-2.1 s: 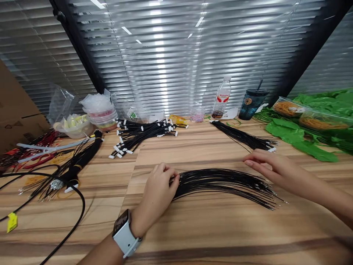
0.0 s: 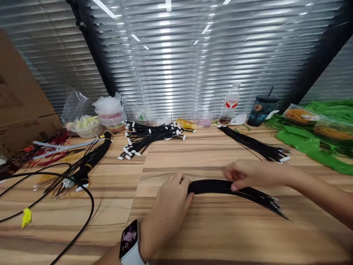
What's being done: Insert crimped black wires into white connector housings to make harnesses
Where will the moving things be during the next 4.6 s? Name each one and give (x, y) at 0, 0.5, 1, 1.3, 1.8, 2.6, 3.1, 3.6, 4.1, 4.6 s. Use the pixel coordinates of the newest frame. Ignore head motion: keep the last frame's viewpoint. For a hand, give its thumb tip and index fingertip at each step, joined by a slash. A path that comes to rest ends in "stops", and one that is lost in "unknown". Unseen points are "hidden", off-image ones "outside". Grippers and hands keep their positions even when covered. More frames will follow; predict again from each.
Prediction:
black wire harness with white connectors: hidden hidden (180, 124) (201, 151) (209, 163) (217, 166) (224, 168) stops
left hand: (191, 191)/(193, 187) (187, 198)/(190, 196) (159, 149)/(153, 149) (159, 152)/(162, 156) (170, 165)/(164, 165) (180, 176)/(175, 170) (184, 180)/(179, 175) (187, 182)/(181, 176) (186, 176)/(182, 175) (184, 176)/(180, 173)
right hand: (228, 185)/(231, 181) (169, 136)/(171, 131) (189, 121)/(188, 125) (228, 145)/(225, 146) (212, 178)/(203, 168) (188, 178)/(186, 183) (194, 175)/(193, 180) (193, 175)/(193, 182) (193, 186)/(191, 195) (192, 177)/(191, 182)

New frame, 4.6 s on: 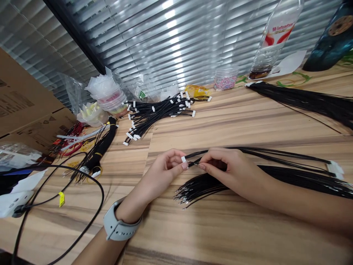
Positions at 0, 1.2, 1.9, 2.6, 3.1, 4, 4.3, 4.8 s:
black wire harness with white connectors: (259, 152) (244, 151) (259, 153) (265, 154) (267, 154) (263, 149) (260, 145) (259, 147)
left hand: (191, 164)/(187, 159) (191, 165)/(194, 160) (192, 163)/(191, 158) (193, 163)/(191, 159) (194, 165)/(192, 160) (199, 166)/(194, 162) (204, 171)/(197, 166) (203, 171)/(198, 164)

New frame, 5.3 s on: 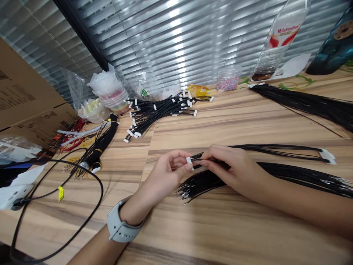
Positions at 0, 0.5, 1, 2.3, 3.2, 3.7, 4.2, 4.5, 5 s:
left hand: (198, 165)/(195, 159) (193, 161)/(192, 156) (194, 164)/(195, 159) (189, 159)/(185, 153) (188, 162)/(187, 157) (188, 162)/(188, 157) (189, 162)/(188, 157) stops
right hand: (205, 161)/(204, 167) (206, 162)/(204, 165) (207, 161)/(206, 166) (202, 175)/(202, 178) (207, 162)/(206, 168) (207, 163)/(207, 171) (208, 163)/(207, 169) (206, 170)/(204, 173) (207, 170)/(205, 173)

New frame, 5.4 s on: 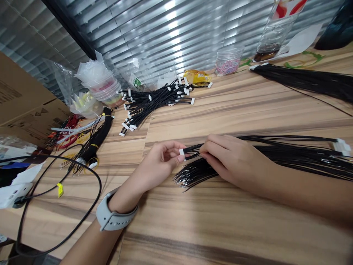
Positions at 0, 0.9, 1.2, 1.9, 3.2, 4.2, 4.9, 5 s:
black wire harness with white connectors: (261, 138) (264, 137) (266, 135) (270, 136) (256, 138) (270, 138) stops
left hand: (190, 157)/(189, 150) (193, 155)/(191, 149) (194, 156)/(193, 150) (192, 160)/(200, 155) (195, 154)/(192, 148) (195, 161)/(194, 151) (194, 161)/(197, 153) (196, 162)/(199, 155)
right hand: (206, 152)/(205, 158) (204, 155)/(204, 160) (203, 155)/(203, 160) (204, 159)/(204, 162) (203, 158)/(197, 161) (203, 157)/(197, 160) (203, 159)/(198, 163) (204, 159)/(200, 165)

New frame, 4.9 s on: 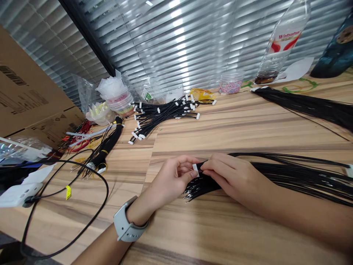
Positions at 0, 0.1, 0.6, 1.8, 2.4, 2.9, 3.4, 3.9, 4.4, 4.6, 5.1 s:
black wire harness with white connectors: (271, 156) (272, 156) (258, 154) (262, 152) stops
left hand: (200, 173)/(202, 165) (201, 174)/(205, 167) (191, 164)/(191, 157) (197, 168)/(194, 160) (198, 169)/(196, 161) (199, 171)/(197, 164) (199, 173)/(198, 164) (200, 173)/(200, 166) stops
right hand: (209, 171)/(204, 175) (209, 172)/(205, 177) (202, 180)/(204, 181) (209, 170)/(209, 177) (209, 171)/(209, 177) (207, 170)/(206, 176) (208, 172)/(206, 177) (209, 174)/(209, 181) (208, 173)/(208, 178) (208, 173)/(208, 177) (207, 169)/(205, 174)

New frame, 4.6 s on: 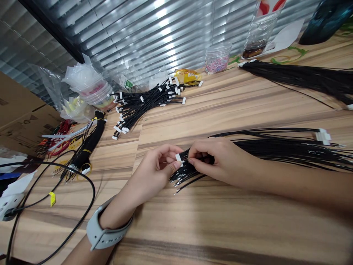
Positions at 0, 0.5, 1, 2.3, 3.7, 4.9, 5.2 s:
right hand: (194, 161)/(193, 166) (193, 157)/(191, 162) (193, 158)/(189, 163) (194, 158)/(193, 163) (194, 156)/(192, 162) (192, 160)/(187, 159) (191, 159)/(186, 154)

